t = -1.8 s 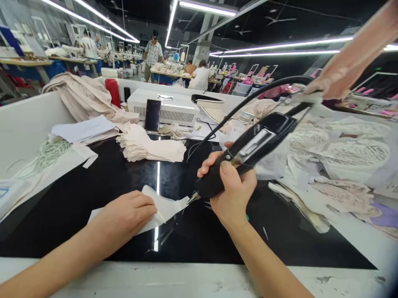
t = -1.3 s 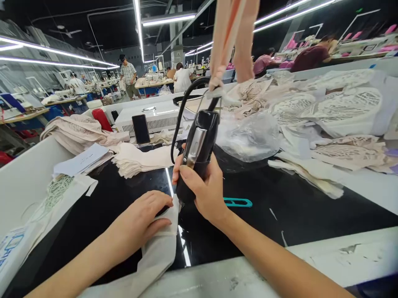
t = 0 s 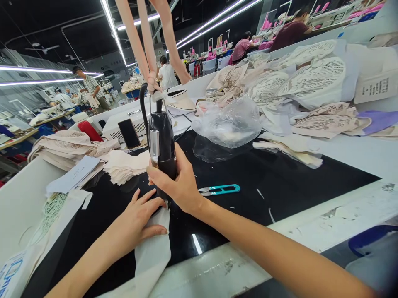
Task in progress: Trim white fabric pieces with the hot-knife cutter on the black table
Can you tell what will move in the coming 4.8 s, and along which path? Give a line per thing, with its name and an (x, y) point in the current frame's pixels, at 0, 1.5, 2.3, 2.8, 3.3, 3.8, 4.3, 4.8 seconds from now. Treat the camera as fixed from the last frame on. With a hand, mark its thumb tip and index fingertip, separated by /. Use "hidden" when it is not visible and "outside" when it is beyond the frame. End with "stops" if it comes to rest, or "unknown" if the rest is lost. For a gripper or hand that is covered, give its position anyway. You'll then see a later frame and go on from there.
black hot-knife cutter: (162, 152) (163, 151) (161, 160) (162, 165) (167, 158) (167, 160) (176, 160) (149, 144)
white fabric piece: (153, 248) (153, 251) (152, 253) (152, 254) (152, 242) (142, 246) (138, 252) (140, 251)
left hand: (166, 228)/(167, 209) (165, 228)/(168, 208) (163, 230)/(173, 200) (163, 228)/(171, 201) (148, 239)/(160, 232) (140, 216)/(153, 209) (145, 217)/(153, 210) (144, 219)/(155, 210)
right hand: (144, 170)/(158, 162) (146, 169)/(158, 162) (144, 178)/(157, 171) (144, 187)/(155, 177) (146, 175)/(157, 165) (147, 182)/(155, 171) (155, 187)/(160, 166) (131, 161)/(142, 149)

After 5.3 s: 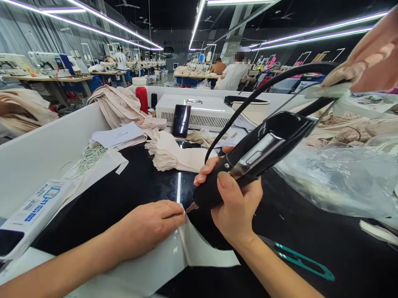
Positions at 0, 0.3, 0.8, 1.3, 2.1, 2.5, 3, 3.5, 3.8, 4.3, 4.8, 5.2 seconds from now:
black hot-knife cutter: (254, 160) (251, 159) (258, 160) (275, 165) (313, 182) (296, 181) (269, 177) (362, 212) (359, 212) (315, 197) (297, 186) (323, 185)
white fabric piece: (160, 261) (160, 261) (160, 261) (161, 260) (164, 268) (169, 263) (170, 263) (163, 231) (161, 231) (160, 230) (158, 230) (179, 258)
left hand: (173, 222)/(190, 220) (174, 223)/(188, 219) (174, 223)/(187, 220) (174, 224)/(187, 224) (183, 235)/(195, 234) (181, 242)/(194, 244) (179, 242)/(194, 243) (197, 259)/(210, 261) (187, 261)/(205, 260) (187, 258)/(203, 259) (190, 257)/(203, 259) (195, 239)/(198, 241)
right hand: (214, 168)/(225, 157) (212, 170)/(224, 157) (217, 171)/(229, 154) (226, 177)/(236, 161) (268, 202)/(269, 177) (253, 200)/(264, 180) (234, 193)/(246, 184) (299, 237)/(306, 200) (303, 239)/(305, 209) (257, 214)/(278, 202) (244, 204)/(262, 191) (293, 201)/(309, 180)

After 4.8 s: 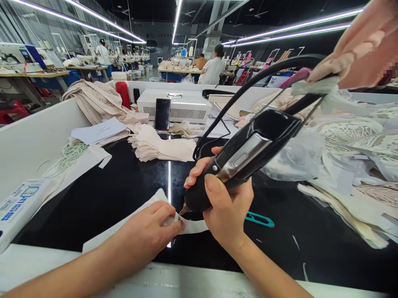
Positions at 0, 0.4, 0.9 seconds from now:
black hot-knife cutter: (244, 157) (263, 155) (301, 158)
white fabric piece: (143, 212) (162, 231) (157, 215)
left hand: (170, 229)/(182, 229) (175, 214)/(178, 216) (173, 172)/(174, 174)
right hand: (199, 171)/(213, 161) (233, 165)/(247, 150) (173, 221)/(168, 204)

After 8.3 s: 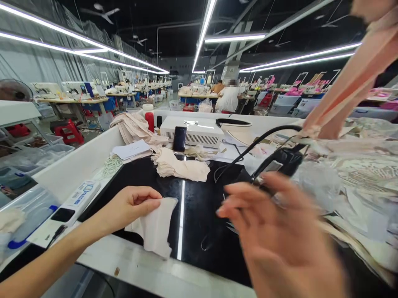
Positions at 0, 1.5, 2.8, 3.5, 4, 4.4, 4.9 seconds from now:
black hot-knife cutter: (281, 166) (281, 166) (259, 179) (223, 195) (223, 193) (221, 194) (219, 195)
white fabric piece: (155, 223) (148, 204) (157, 206) stops
left hand: (162, 202)/(162, 208) (154, 191)/(154, 196) (178, 232)/(178, 239) (178, 229)/(179, 235) (181, 229)/(183, 235) (183, 225)/(180, 228) (177, 224)/(182, 231)

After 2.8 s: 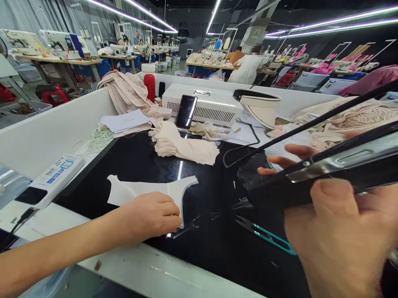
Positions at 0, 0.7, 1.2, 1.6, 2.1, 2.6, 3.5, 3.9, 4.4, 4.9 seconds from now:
black hot-knife cutter: (333, 172) (264, 197) (266, 194) (261, 194) (257, 195) (254, 195) (256, 195) (256, 196) (260, 195) (264, 200)
white fabric piece: (152, 190) (149, 189) (150, 189) (150, 187) (149, 187) (147, 188) stops
left hand: (175, 221)/(175, 228) (176, 217)/(176, 223) (179, 217)/(181, 224) (181, 212)/(178, 216) (174, 211)/(180, 219) (172, 216)/(180, 219) (169, 219)/(177, 220) (170, 220)/(179, 221) (171, 221)/(179, 222) (168, 215)/(181, 218)
right hand: (314, 164)/(326, 134) (223, 193)/(248, 161) (213, 192)/(244, 165) (212, 192)/(243, 167) (213, 191)/(241, 168) (214, 191)/(241, 168) (214, 191)/(241, 166) (213, 190)/(240, 166) (217, 186)/(241, 167) (212, 195)/(238, 171)

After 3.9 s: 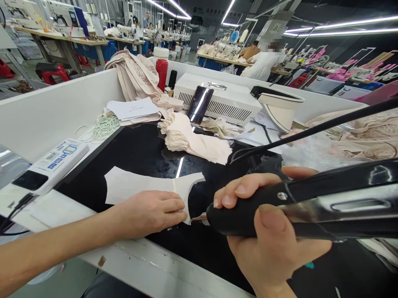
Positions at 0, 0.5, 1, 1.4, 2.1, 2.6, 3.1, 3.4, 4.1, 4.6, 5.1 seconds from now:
black hot-knife cutter: (311, 206) (317, 206) (327, 213) (364, 210) (385, 188) (385, 189) (383, 188) (387, 190) outside (387, 181) (356, 173)
white fabric piece: (152, 185) (153, 185) (155, 184) (148, 197) (145, 198) (144, 197) (143, 197) (143, 197) (147, 195) stops
left hand: (180, 217)/(188, 218) (181, 218)/(189, 219) (178, 212)/(191, 216) (164, 232)/(180, 245) (198, 221)/(207, 214) (195, 219)/(205, 212) (197, 219)/(203, 211) (198, 219)/(204, 210) (190, 216)/(199, 215) (191, 218)/(198, 214) (193, 219)/(200, 212)
right hand: (257, 195)/(292, 168) (262, 191)/(293, 170) (255, 200)/(290, 175) (309, 189)/(348, 171) (282, 177)/(317, 164) (285, 178)/(322, 166) (279, 176)/(317, 165) (288, 176)/(320, 166) (298, 189)/(329, 175) (286, 172)/(322, 159) (265, 170)/(297, 157)

